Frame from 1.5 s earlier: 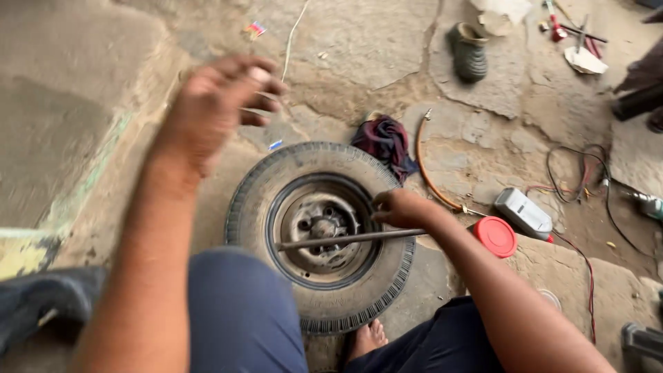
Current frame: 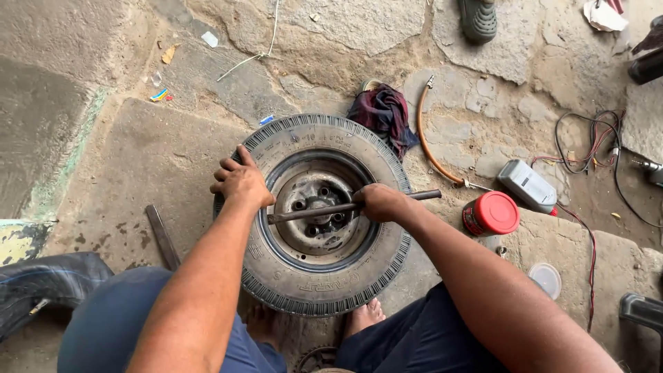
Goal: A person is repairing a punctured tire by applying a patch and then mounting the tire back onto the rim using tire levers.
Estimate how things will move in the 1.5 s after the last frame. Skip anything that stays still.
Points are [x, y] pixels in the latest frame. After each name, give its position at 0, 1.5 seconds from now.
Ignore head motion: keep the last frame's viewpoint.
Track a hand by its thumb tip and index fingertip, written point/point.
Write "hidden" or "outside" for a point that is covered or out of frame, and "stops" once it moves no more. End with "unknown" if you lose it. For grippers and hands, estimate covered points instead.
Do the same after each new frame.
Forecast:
long steel pry bar: [166, 245] [45, 210]
left hand: [273, 202]/[236, 146] [106, 135]/[125, 153]
right hand: [364, 211]/[355, 208] [332, 199]/[326, 176]

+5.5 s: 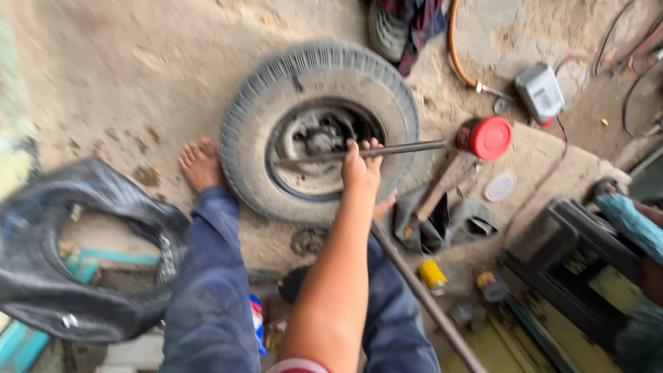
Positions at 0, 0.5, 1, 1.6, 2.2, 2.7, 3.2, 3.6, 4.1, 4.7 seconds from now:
short steel tire lever: [360, 153] [365, 169] [354, 159] [351, 157] [361, 155] [369, 154] [371, 187] [358, 198] [343, 199] [364, 165]
long steel pry bar: [430, 303] [441, 296] [450, 290] [461, 287] [465, 294] [472, 298] [445, 288] [438, 307] [484, 279] [526, 134]
left hand: [350, 141]/[356, 140] [369, 154]/[370, 156] [361, 150]/[357, 153] [352, 144]/[351, 147] [358, 141]/[359, 144] [363, 141]/[366, 144] [405, 183]/[417, 192] [400, 199]/[403, 203] [370, 196]/[373, 209] [379, 137]/[386, 132]

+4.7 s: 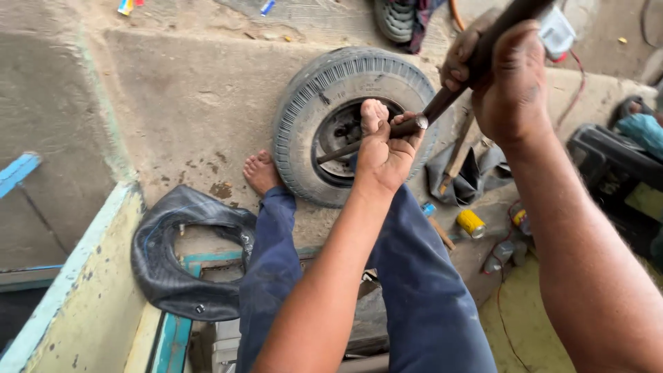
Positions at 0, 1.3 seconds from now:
short steel tire lever: [371, 141] [280, 186]
long steel pry bar: [471, 64] [486, 262]
left hand: [375, 113]/[380, 106] [246, 233]/[248, 223]
right hand: [535, 37]/[477, 62] [537, 333]/[525, 325]

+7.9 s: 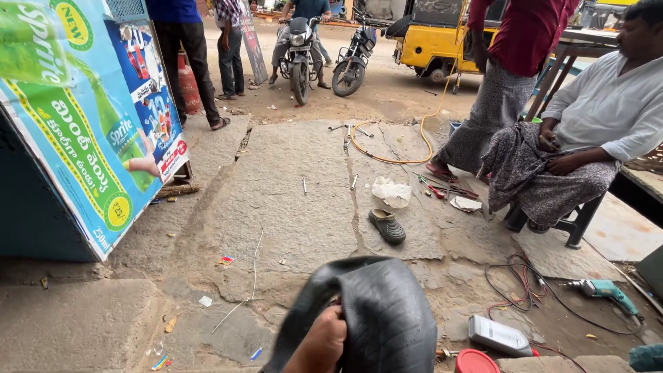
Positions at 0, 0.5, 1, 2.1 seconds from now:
black rubber inner tube: [357, 321] [324, 332] outside [393, 329]
left hand: [354, 318]/[368, 311] [229, 369]/[235, 359] outside [355, 315]/[368, 322]

